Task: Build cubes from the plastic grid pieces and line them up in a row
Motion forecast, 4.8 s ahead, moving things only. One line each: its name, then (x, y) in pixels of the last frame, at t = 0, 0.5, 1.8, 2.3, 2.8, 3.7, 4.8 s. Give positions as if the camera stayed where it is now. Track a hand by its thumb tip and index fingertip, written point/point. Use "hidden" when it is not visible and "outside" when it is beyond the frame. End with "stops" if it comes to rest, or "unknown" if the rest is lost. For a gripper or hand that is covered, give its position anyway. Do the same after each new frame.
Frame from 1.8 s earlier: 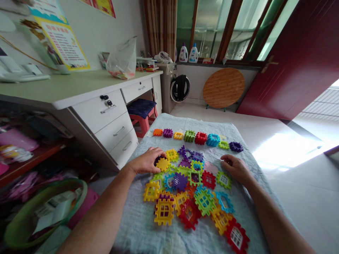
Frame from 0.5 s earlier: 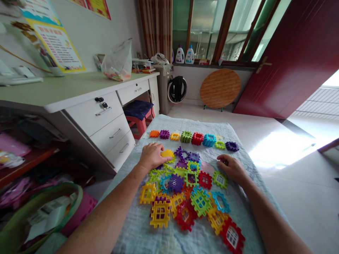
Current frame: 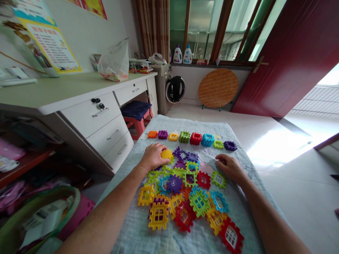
solid yellow grid piece: (166, 154) (166, 155) (174, 134) stops
yellow grid piece: (169, 159) (168, 159) (175, 137) (176, 137) hidden hidden hidden
solid purple grid piece: (175, 184) (175, 184) (175, 184) (175, 184) (175, 184) (175, 184) (177, 165)
red window grid piece: (184, 216) (184, 216) (184, 216) (184, 216) (184, 216) (184, 216) (182, 184)
left hand: (169, 161)/(166, 151) (168, 161)/(166, 153) (173, 141)/(175, 134) (173, 141)/(176, 135) (167, 140)/(170, 131) (161, 158)/(163, 155) (171, 190)/(181, 185)

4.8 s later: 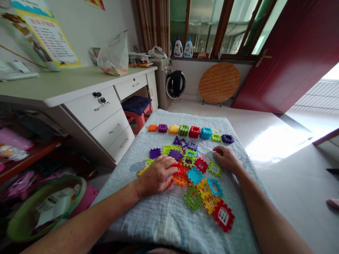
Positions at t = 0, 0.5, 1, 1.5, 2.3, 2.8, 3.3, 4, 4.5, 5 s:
purple grid piece with round opening: (181, 143) (181, 143) (181, 143) (183, 146) (186, 153) (184, 152) (188, 149) (218, 144) (209, 149) (209, 149)
purple window grid piece: (192, 146) (192, 146) (192, 146) (192, 146) (196, 149) (207, 150) stops
solid light blue grid piece: (195, 176) (197, 175) (189, 168) (182, 162) stops
green window grid piece: (193, 198) (187, 193) (178, 186) (180, 188) stops
left hand: (170, 176)/(179, 172) (207, 220)/(216, 196) (187, 171)/(191, 174) (183, 144)/(186, 141) (182, 148)/(189, 144) (186, 156)/(187, 154) (185, 142)/(186, 145) (168, 137)/(168, 138) (161, 140)/(162, 140) (161, 141)/(162, 141)
right hand: (215, 153)/(213, 152) (215, 153)/(213, 152) (215, 154)/(213, 152) (210, 153)/(207, 152) (198, 154)/(196, 144) (209, 156)/(209, 143) (196, 155)/(199, 139) (216, 151)/(217, 140) (216, 155)/(213, 140) (211, 153)/(212, 143)

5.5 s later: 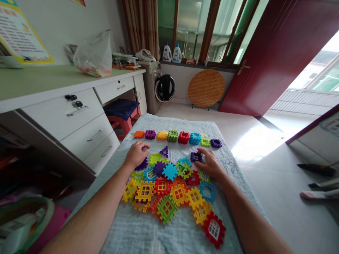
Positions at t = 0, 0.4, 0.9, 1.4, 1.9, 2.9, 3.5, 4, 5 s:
purple grid piece with round opening: (197, 157) (196, 156) (203, 154) (216, 141) stops
purple window grid piece: (196, 158) (196, 158) (203, 156) (216, 143) (216, 143) hidden hidden hidden hidden
lime grid piece with white window: (204, 176) (204, 176) (204, 176) (204, 176) (204, 176) (204, 176) (204, 176) (204, 173) (204, 160)
lime open-frame grid piece: (184, 171) (184, 171) (184, 171) (184, 171) (184, 171) (185, 172) (204, 159) stops
left hand: (148, 149)/(149, 149) (148, 149)/(149, 149) (148, 149)/(149, 148) (148, 150)/(149, 149) (148, 149)/(149, 149) (150, 159)/(150, 154) stops
right hand: (196, 162)/(196, 150) (196, 162)/(196, 149) (203, 160)/(201, 151) (218, 145)/(215, 137) (218, 146)/(215, 137) (186, 182)/(182, 165) (207, 157)/(206, 155) (204, 178)/(206, 172) (205, 155)/(204, 154)

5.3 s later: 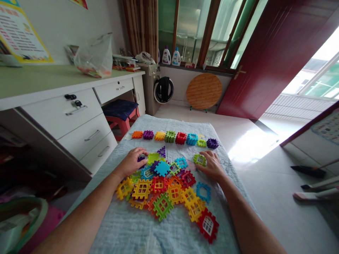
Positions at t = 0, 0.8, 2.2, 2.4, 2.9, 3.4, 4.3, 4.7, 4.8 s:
lime grid piece with white window: (200, 159) (200, 159) (202, 140) stops
lime open-frame grid piece: (199, 162) (199, 161) (202, 143) (201, 143) hidden hidden hidden hidden hidden
solid lime grid piece: (153, 158) (153, 158) (153, 158) (153, 158) (153, 158) (153, 158) (151, 157) (145, 151) (145, 152)
left hand: (147, 160)/(148, 156) (147, 160)/(148, 156) (147, 160)/(148, 156) (147, 160)/(148, 156) (147, 160)/(148, 156) (145, 159)/(147, 157) (150, 163)/(154, 153) (142, 152)/(147, 150) (140, 153)/(146, 150)
right hand: (197, 163)/(199, 154) (197, 163)/(199, 154) (204, 146)/(201, 139) (203, 146)/(201, 139) (213, 137)/(211, 130) (197, 162)/(194, 161) stops

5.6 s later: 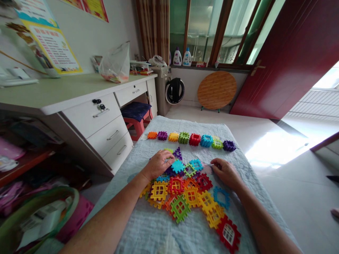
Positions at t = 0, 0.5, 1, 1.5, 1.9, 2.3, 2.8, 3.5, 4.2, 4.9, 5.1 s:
solid lime grid piece: (168, 151) (168, 151) (168, 151) (168, 151) (168, 151) (168, 151) (168, 151) (167, 153) (169, 154) (190, 155) (189, 154)
solid lime grid piece: hidden hidden (178, 168) (178, 169) (176, 160) (175, 166) (175, 167) (167, 150) (169, 152) (190, 153) (189, 152)
solid light blue grid piece: (177, 167) (182, 173) (185, 175) (191, 177) stops
left hand: (174, 161)/(175, 161) (177, 165)/(177, 162) (176, 169)/(179, 165) (181, 175)/(181, 166) (175, 161)/(178, 161) (176, 175)/(181, 163) (176, 174)/(182, 163) (166, 157)/(171, 146) (165, 159)/(171, 152) (189, 158)/(191, 151) (186, 158)/(189, 146)

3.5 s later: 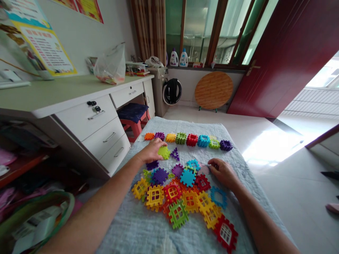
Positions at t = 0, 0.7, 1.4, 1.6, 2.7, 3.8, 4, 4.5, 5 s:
solid lime grid piece: (164, 155) (165, 155) (187, 155) (186, 155) (185, 156) (215, 143) (215, 143) hidden hidden
solid lime grid piece: (164, 151) (165, 153) (187, 153) (186, 153) (185, 154) (215, 140) stops
solid light blue grid piece: (188, 178) (188, 178) (188, 178) (188, 178) (188, 178) (188, 178) (188, 178) (187, 176) (203, 162)
left hand: (162, 159)/(168, 147) (162, 160)/(168, 153) (186, 159)/(188, 151) (183, 158)/(186, 147) (149, 150)/(149, 148) (156, 155)/(156, 154) (158, 158)/(157, 156) (160, 163)/(161, 159) (160, 164)/(161, 160)
right hand: (212, 168)/(208, 166) (212, 168)/(208, 166) (212, 167)/(209, 166) (212, 167)/(209, 166) (186, 162)/(185, 152) (217, 146)/(214, 138) (218, 146)/(216, 136) (188, 186)/(189, 169) (205, 170)/(200, 156)

